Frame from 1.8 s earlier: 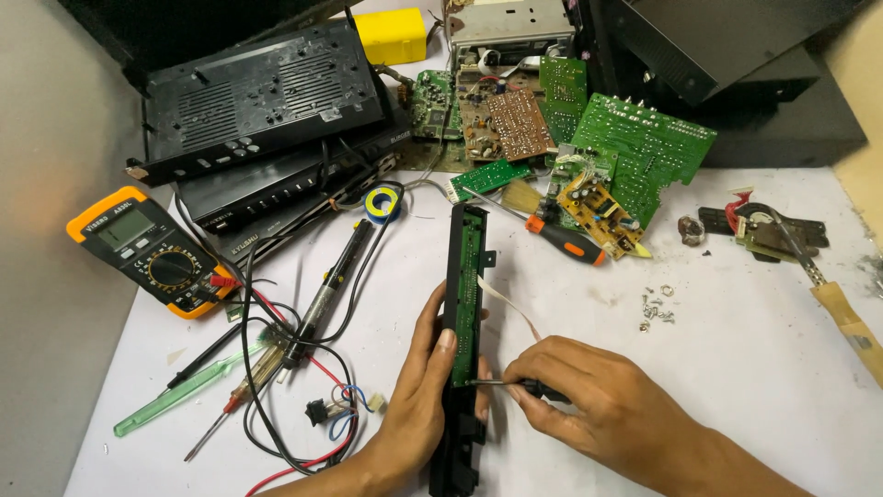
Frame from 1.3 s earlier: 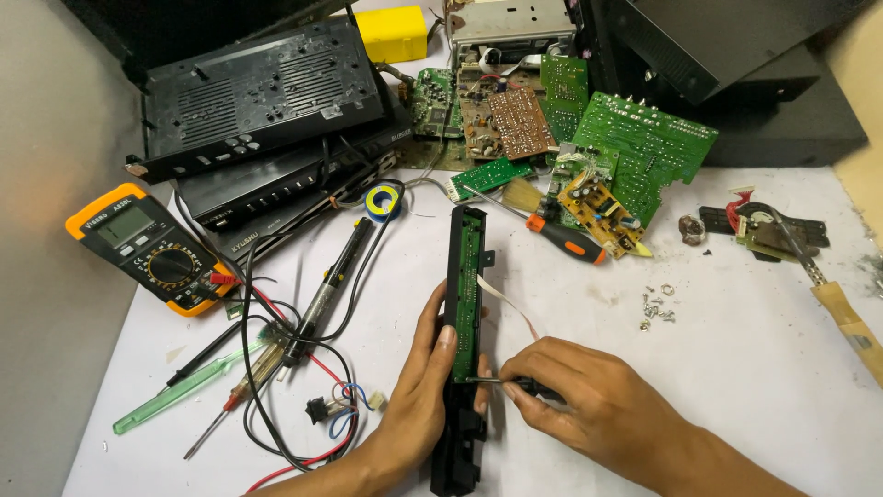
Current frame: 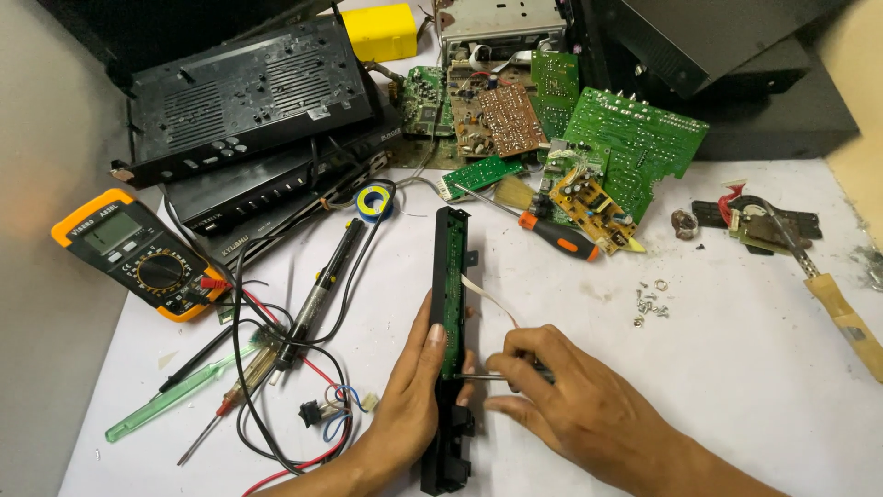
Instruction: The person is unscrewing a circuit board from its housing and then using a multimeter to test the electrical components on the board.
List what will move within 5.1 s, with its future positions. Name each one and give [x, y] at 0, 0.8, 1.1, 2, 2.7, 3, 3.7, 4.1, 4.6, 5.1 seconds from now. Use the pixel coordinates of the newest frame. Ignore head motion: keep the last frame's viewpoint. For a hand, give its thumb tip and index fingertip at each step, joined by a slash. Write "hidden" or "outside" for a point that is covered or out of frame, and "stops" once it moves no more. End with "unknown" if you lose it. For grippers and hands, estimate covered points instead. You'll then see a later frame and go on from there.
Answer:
stubby black-handled screwdriver: [519, 376] [516, 376] [516, 377] [515, 380] [516, 389] [519, 381] [527, 354] [502, 382] [499, 394] [500, 398]
right hand: [490, 404]/[493, 365] [513, 387]/[493, 375] [520, 390]/[500, 377] [488, 423]/[495, 354] [505, 400]/[482, 385] [516, 381]/[485, 369] [512, 375]/[513, 350] [480, 388]/[473, 369] stops

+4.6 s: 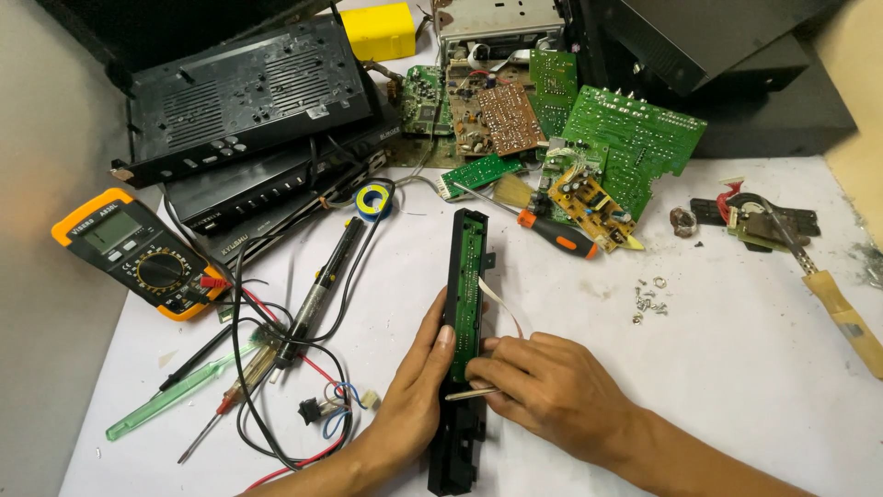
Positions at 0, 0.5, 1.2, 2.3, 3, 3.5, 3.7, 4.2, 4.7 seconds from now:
stubby black-handled screwdriver: [497, 391] [498, 396] [639, 281] [525, 375] [517, 375] [519, 374] [520, 372] [524, 381] [522, 372]
right hand: [479, 388]/[473, 371] [479, 390]/[468, 372] [626, 293]/[621, 282] [514, 393]/[504, 367] [508, 392]/[497, 369] [510, 381]/[500, 370] [514, 374]/[502, 371] [510, 364]/[510, 398] [524, 376]/[491, 363]

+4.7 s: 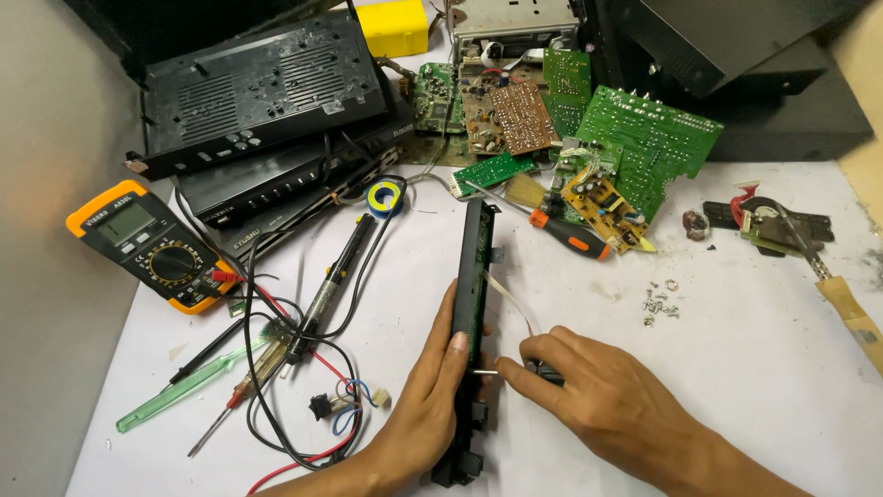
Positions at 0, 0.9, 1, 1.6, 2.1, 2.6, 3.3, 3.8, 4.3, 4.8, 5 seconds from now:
right hand: [536, 375]/[503, 361] [510, 375]/[522, 370] [502, 384]/[516, 368] [512, 381]/[490, 357] [498, 399]/[487, 356] [505, 384]/[515, 351] [517, 392]/[491, 378] [520, 367]/[505, 353] [505, 395]/[491, 376] [495, 398]/[491, 355] [496, 389]/[509, 363]

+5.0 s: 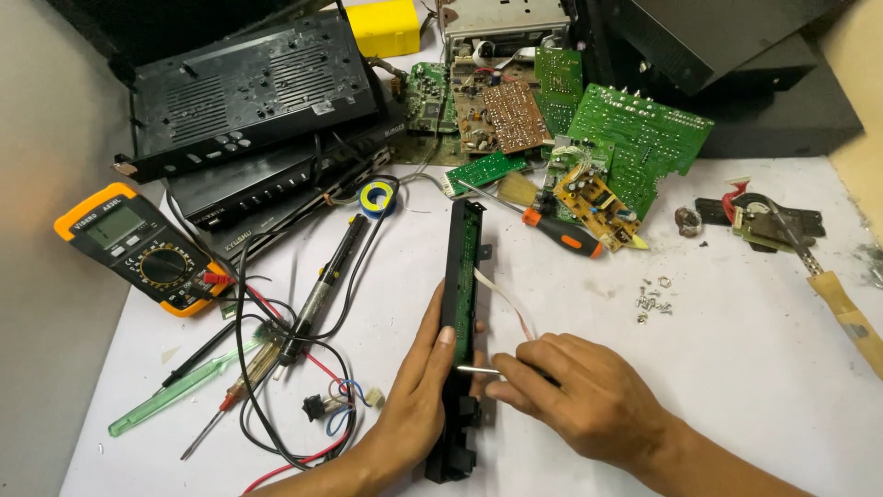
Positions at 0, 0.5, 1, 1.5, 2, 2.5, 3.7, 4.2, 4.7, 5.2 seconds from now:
long black plastic housing: [457, 342] [462, 344] [467, 345] [472, 349] [471, 348] [469, 348] [480, 359] [479, 358] stops
narrow green circuit board with ribbon cable: [466, 287] [474, 289] [481, 290] [487, 294] [484, 292] [483, 292] [508, 311] [516, 316] [508, 318] [553, 291]
stubby black-handled screwdriver: [515, 373] [501, 364] [496, 382] [497, 411] [497, 395] [505, 397] [562, 322] [584, 318] [574, 314] [610, 291]
left hand: [448, 331]/[451, 278] [451, 334]/[454, 281] [460, 338]/[463, 282] [463, 338]/[471, 287] [463, 338]/[469, 284] [461, 338]/[466, 285] [480, 351]/[492, 293] [479, 354]/[489, 295] [485, 355]/[488, 291] [472, 342]/[478, 291]
right hand: [487, 389]/[499, 362] [489, 373]/[482, 347] [471, 377]/[479, 363] [485, 376]/[474, 369] [470, 378]/[478, 369] [477, 373]/[474, 367] [534, 313]/[537, 305] [547, 311]/[548, 319] [524, 311]/[538, 329] [565, 294]/[590, 307]

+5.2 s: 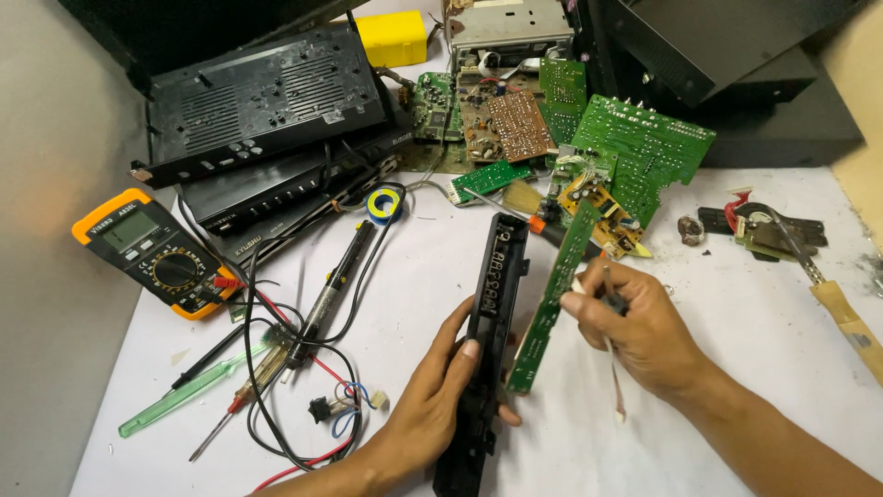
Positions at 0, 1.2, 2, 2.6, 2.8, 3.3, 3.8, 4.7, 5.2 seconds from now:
long black plastic housing: [481, 356] [308, 287] [268, 282] [226, 317] [242, 322] [281, 328] [290, 318] [341, 225] [342, 224]
narrow green circuit board with ribbon cable: [555, 297] [546, 397] [551, 399] [550, 409] [550, 409] [551, 410] [551, 411] [554, 408] [548, 398]
stubby black-handled screwdriver: [611, 297] [597, 387] [601, 390] [600, 397] [598, 397] [598, 399] [598, 397] [597, 393] [597, 388]
left hand: [475, 346]/[481, 296] [295, 267]/[310, 235] [252, 265]/[277, 232] [217, 285]/[239, 264] [227, 291]/[255, 270] [262, 298]/[276, 273] [276, 291]/[291, 265] [336, 204]/[357, 180] [336, 213]/[342, 191]
right hand: [567, 299]/[592, 312] [560, 392]/[586, 406] [562, 393]/[585, 407] [561, 400]/[586, 412] [561, 402]/[584, 412] [563, 404]/[587, 414] [561, 404]/[584, 414] [564, 401]/[586, 413] [560, 393]/[585, 406]

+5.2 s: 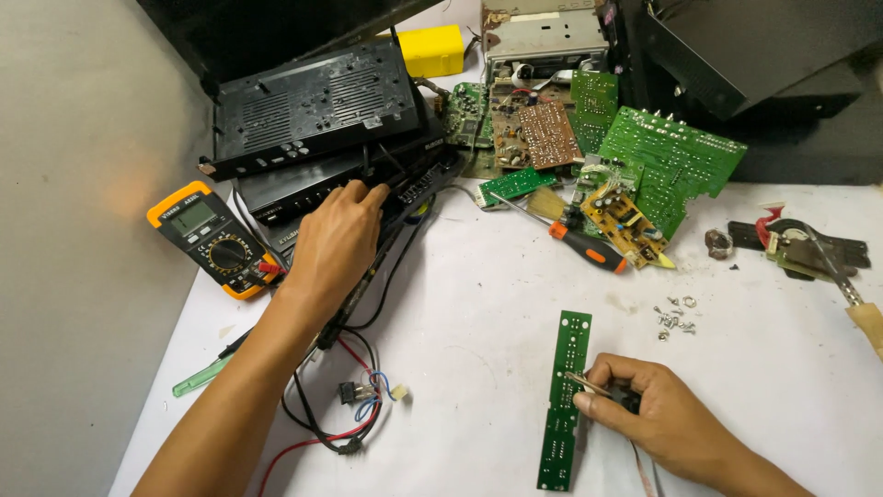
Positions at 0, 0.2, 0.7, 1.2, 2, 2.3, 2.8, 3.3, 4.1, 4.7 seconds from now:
narrow green circuit board with ribbon cable: [564, 400] [562, 387] [548, 354] [553, 361] [497, 354] [528, 372] [535, 367] stops
stubby black-handled screwdriver: [614, 395] [614, 388] [622, 379] [608, 427] [660, 363] [619, 359] [644, 315] [680, 322] [627, 321] [634, 330]
left hand: [374, 211]/[381, 191] [461, 287]/[468, 254] [516, 380]/[536, 353] [492, 365]/[517, 352] [508, 374]/[509, 355] [555, 470]/[560, 473] [485, 375]/[479, 344] [479, 385]/[481, 348] [321, 392]/[323, 374] [310, 396]/[302, 411]
right hand: [577, 396]/[601, 412] [577, 386]/[591, 404] [590, 373]/[574, 391] [572, 435]/[557, 426] [616, 368]/[621, 281] [582, 367]/[584, 286] [613, 316]/[640, 239] [671, 336]/[655, 301] [592, 363]/[592, 323] outside

